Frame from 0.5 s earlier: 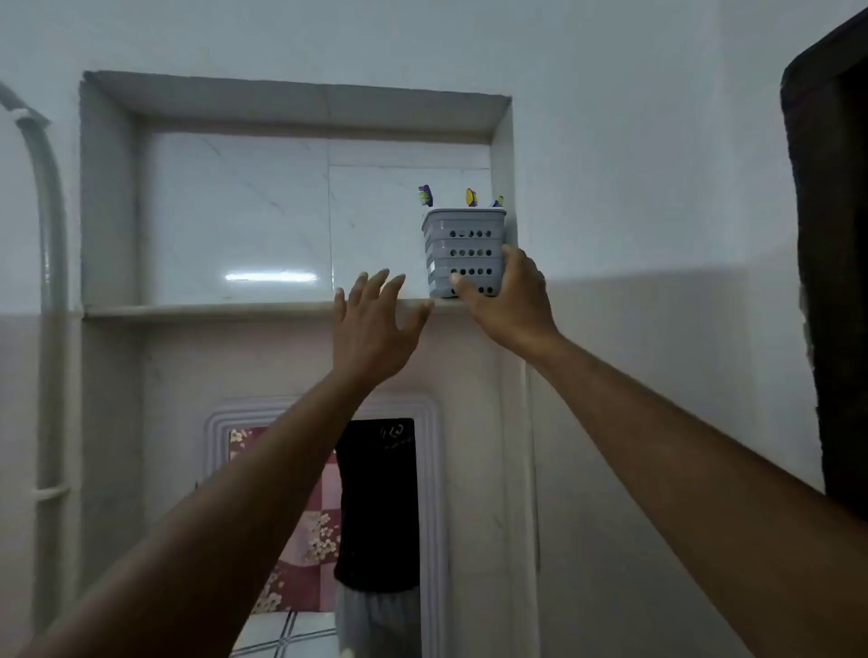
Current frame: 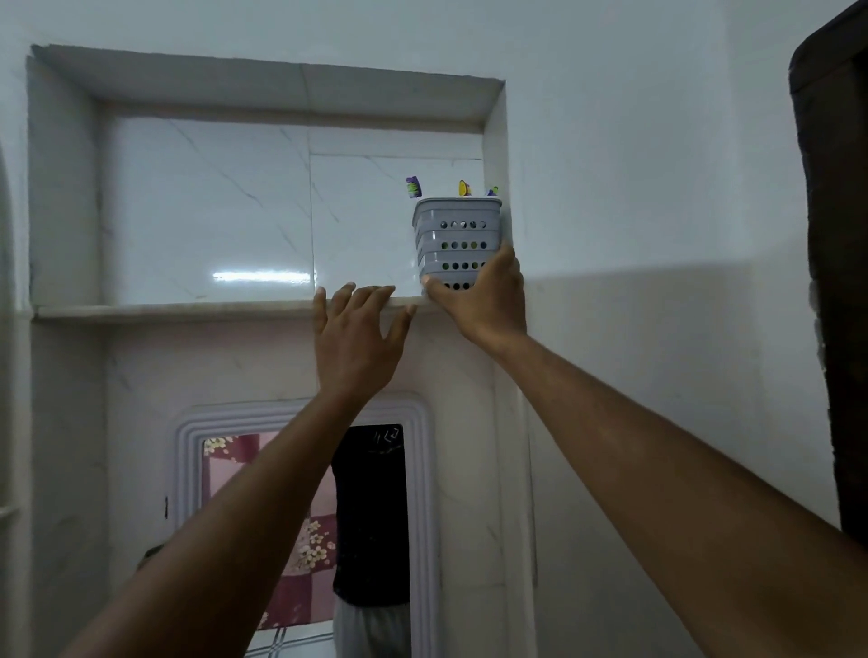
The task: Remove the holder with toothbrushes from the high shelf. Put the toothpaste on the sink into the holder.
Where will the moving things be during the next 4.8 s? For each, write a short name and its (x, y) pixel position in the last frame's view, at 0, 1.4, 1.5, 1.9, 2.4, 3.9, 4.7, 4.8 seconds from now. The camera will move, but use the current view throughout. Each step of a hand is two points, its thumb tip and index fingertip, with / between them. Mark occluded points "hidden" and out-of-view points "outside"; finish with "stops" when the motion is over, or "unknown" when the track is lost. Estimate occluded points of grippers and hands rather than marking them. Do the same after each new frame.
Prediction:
gray perforated toothbrush holder: (458, 244) outside outside outside outside outside outside outside
left hand: (407, 306)/(388, 290) outside outside outside outside outside outside outside
right hand: (425, 281)/(496, 244) outside/(536, 646) outside outside outside outside outside outside

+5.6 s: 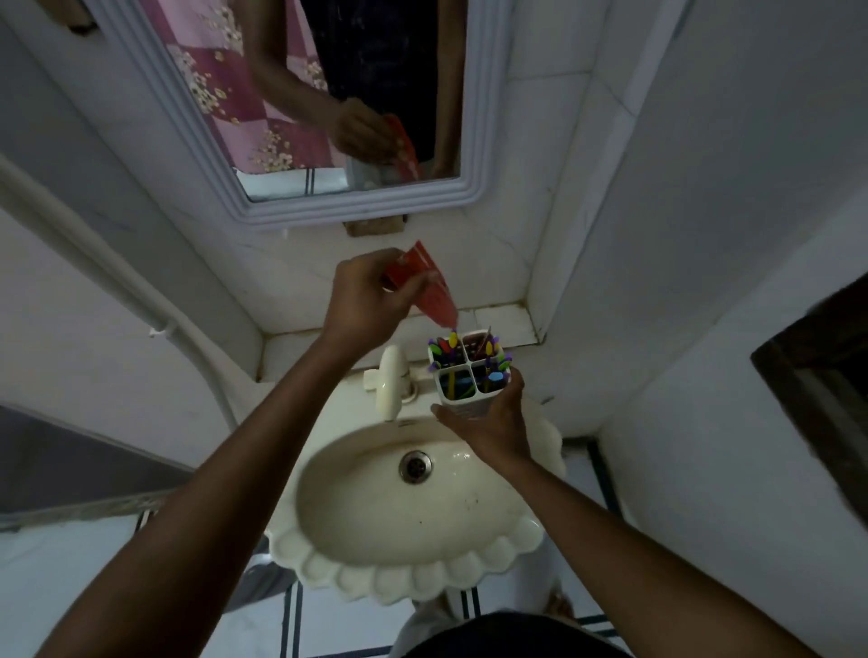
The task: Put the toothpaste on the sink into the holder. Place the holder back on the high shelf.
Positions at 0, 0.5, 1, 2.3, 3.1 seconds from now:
long orange-red toothpaste tube: (427, 286) (462, 380) (457, 372) hidden hidden
left hand: (427, 276)/(420, 276) (460, 354)/(453, 350) (442, 334)/(441, 342) unknown

